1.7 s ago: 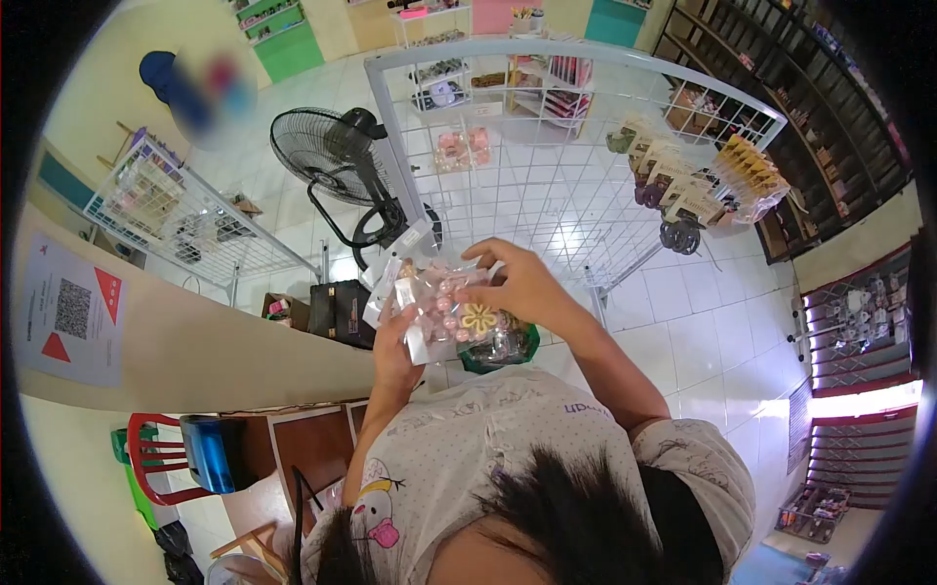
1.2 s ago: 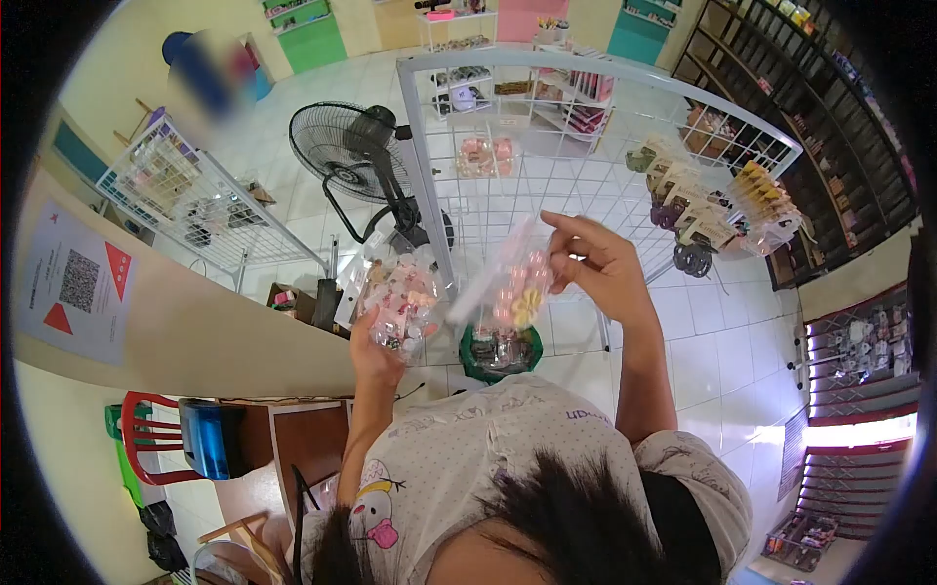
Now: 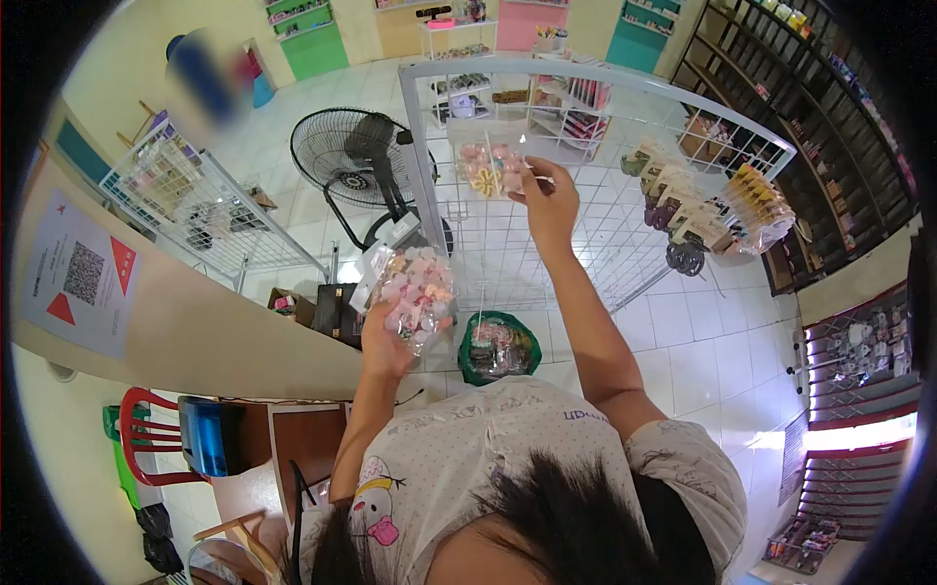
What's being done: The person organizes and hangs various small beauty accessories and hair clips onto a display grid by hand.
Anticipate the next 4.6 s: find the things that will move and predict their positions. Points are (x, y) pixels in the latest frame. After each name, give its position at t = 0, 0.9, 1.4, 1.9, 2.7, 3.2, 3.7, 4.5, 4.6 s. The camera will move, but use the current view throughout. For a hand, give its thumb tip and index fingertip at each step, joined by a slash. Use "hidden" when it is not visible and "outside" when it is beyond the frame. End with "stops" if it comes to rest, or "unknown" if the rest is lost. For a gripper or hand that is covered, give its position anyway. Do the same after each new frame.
pale pink bracelet packet: (416, 292) (460, 272) (505, 245) (488, 175) (493, 161) hidden hidden hidden hidden
pink bracelet packet with gold bead: hidden hidden (388, 273) (444, 272) (501, 237) (491, 179) stops
bright pink bracelet packet: hidden hidden hidden hidden hidden hidden (454, 335) (473, 340) (475, 339)
left hand: (390, 294)/(408, 272) (429, 278)/(423, 252) (353, 276)/(363, 256) (419, 267)/(430, 252) (485, 233)/(492, 219) (406, 304)/(397, 282) (433, 422)/(430, 412) (482, 438)/(485, 436) (482, 435)/(485, 433)
right hand: (527, 178)/(530, 165) (487, 274)/(485, 255) (527, 247)/(534, 239) (514, 192)/(522, 184) (524, 197)/(535, 210) (521, 175)/(538, 162) (518, 390)/(523, 386) (484, 339)/(494, 332) (483, 341)/(493, 335)

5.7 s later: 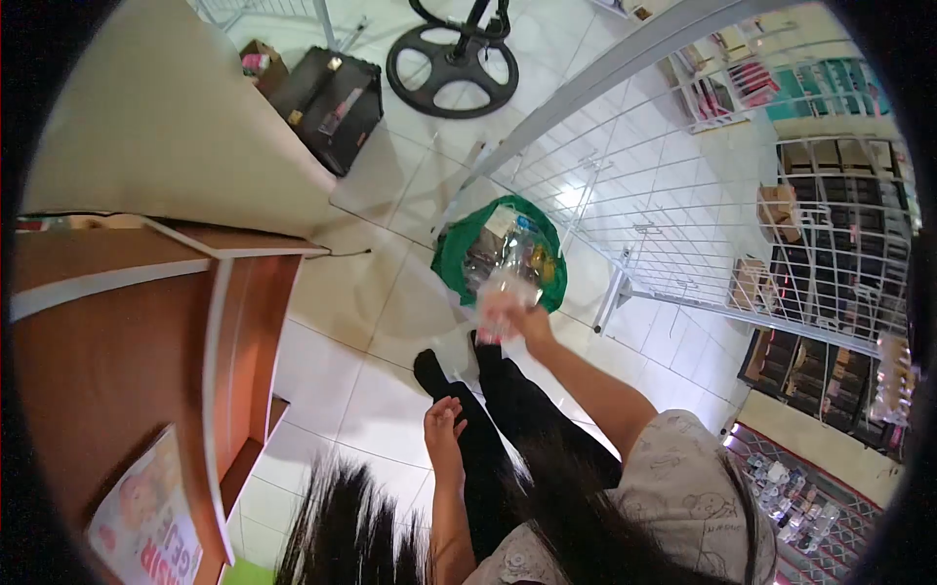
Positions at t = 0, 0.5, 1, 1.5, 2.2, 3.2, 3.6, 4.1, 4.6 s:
bright pink bracelet packet: (502, 304) outside hidden hidden hidden hidden hidden hidden hidden
left hand: (443, 411)/(446, 400) (464, 549)/(464, 477) unknown
right hand: (508, 307)/(508, 302) (524, 487)/(517, 436) unknown

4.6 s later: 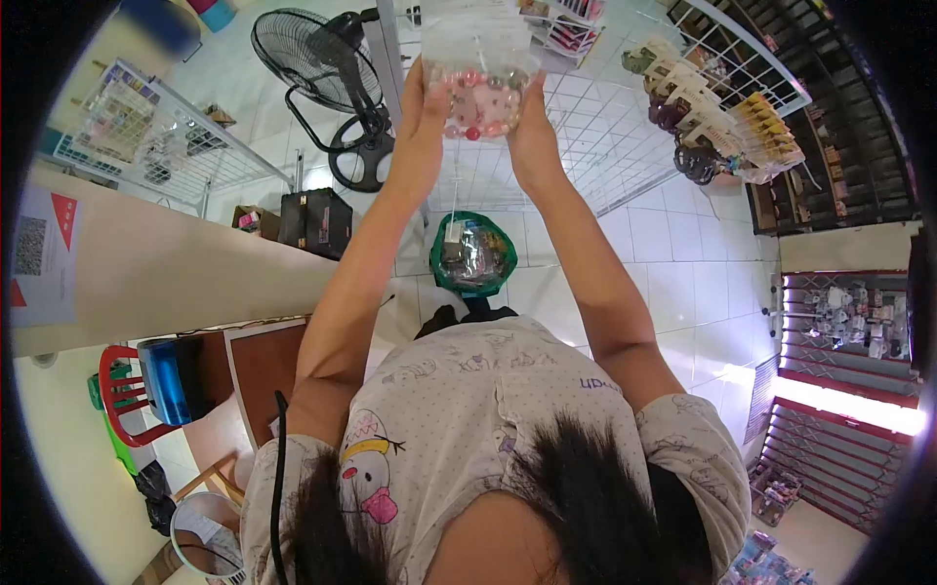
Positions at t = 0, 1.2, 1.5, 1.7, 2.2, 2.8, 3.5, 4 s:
coral bead bracelet packet: (477, 99) hidden hidden hidden hidden hidden (477, 80) (477, 80)
packaged pink pouch with teal trim: hidden hidden hidden hidden hidden hidden (548, 337) (589, 358)
brown socks with cream label: hidden hidden (454, 244) (454, 244) (452, 247) (458, 254) (509, 364) (535, 373)
left hand: (437, 88)/(429, 63) (517, 360)/(516, 353) (484, 384)/(483, 379) (482, 384)/(482, 379) (484, 373)/(484, 368) (484, 371)/(485, 366) (516, 376)/(493, 363) (527, 380)/(536, 363)
right hand: (541, 74)/(495, 65) (507, 313)/(513, 322) (473, 253)/(483, 251) (455, 246)/(487, 244) (454, 253)/(485, 247) (462, 265)/(481, 256) (529, 377)/(549, 340) (598, 380)/(603, 375)

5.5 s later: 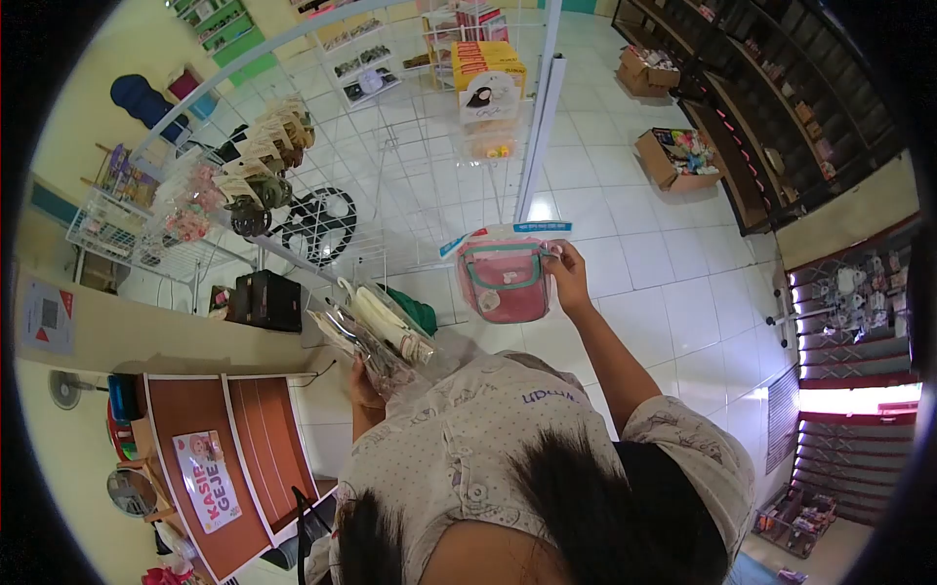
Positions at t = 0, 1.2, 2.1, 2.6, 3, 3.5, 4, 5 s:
packaged pink pouch with teal trim: (507, 278) (487, 189) stops
packaged cream socks: (389, 322) (456, 305) (509, 221) (483, 195) stops
black socks with hanger tag: hidden hidden hidden (424, 312) (470, 301) (492, 298) (512, 274) (477, 206)
brown socks with cream label: (351, 348) (409, 313) (366, 331) (392, 325) (438, 311) (468, 309) (456, 309) (467, 310)
left hand: (354, 356)/(374, 336) (415, 329)/(417, 314) (375, 340)/(386, 323) (402, 339)/(408, 320) (427, 324)/(431, 308) (448, 317)/(452, 308) (433, 312)/(436, 308) (447, 312)/(449, 309)
right hand: (545, 257)/(542, 248) (460, 269)/(452, 276) (538, 206)/(536, 200) (537, 208)/(545, 200) (473, 294)/(469, 282) (500, 291)/(500, 285) (539, 260)/(537, 260) (488, 291)/(480, 287)

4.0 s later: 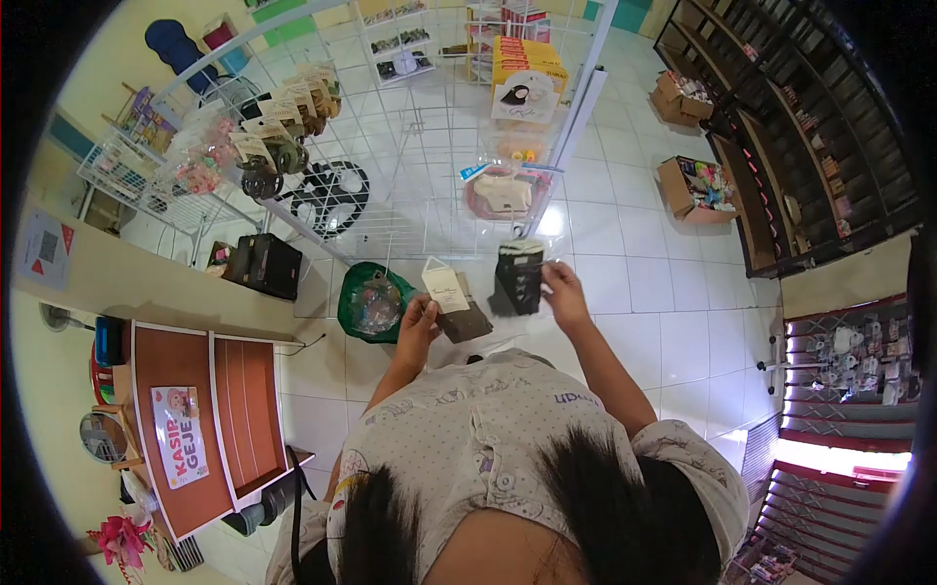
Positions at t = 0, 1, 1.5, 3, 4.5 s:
black socks with hanger tag: (517, 278) (493, 204) (493, 204) hidden hidden
brown socks with cream label: (455, 304) (466, 306) (525, 232) (506, 211) (506, 217)
left hand: (432, 304)/(435, 299) (446, 305)/(448, 303) (435, 308)/(441, 303) (404, 336)/(411, 331) (396, 413)/(404, 412)
right hand: (546, 268)/(544, 268) (491, 291)/(483, 286) (537, 228)/(537, 222) (522, 232)/(526, 226) (360, 321)/(362, 319)

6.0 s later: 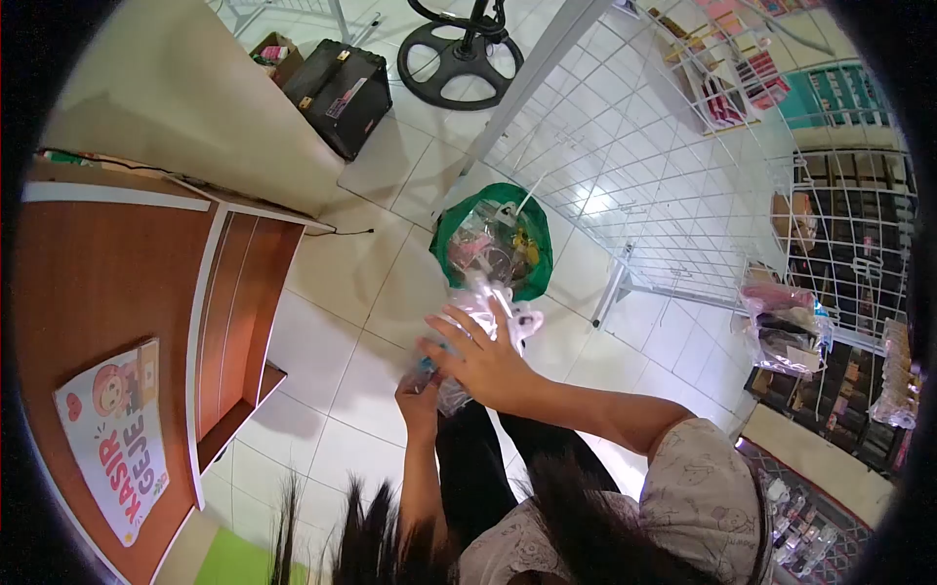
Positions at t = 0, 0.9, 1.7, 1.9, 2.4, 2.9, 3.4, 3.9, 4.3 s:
bundle of packaged headbands: (477, 333) (465, 317) (532, 325) (516, 312) (472, 325) (441, 341) (445, 341) (481, 277) (497, 265)
green plastic bag of accessories: (493, 243) (493, 243) (497, 246) (491, 255) (398, 273) (348, 285) stops
left hand: (442, 374)/(431, 359) (441, 344)/(433, 326) (454, 243)/(442, 235) (425, 251)/(423, 252) (335, 308)/(342, 308) (296, 320)/(302, 320) (377, 329)/(357, 302) (486, 293)/(486, 259) (484, 272)/(487, 248)
right hand: (451, 372)/(423, 341) (507, 287)/(509, 272) (591, 332)/(581, 322) (577, 337)/(566, 325) (526, 341)/(516, 333) (494, 361)/(479, 353) (496, 351)/(492, 344) (511, 286)/(512, 275) (525, 259)/(519, 252)

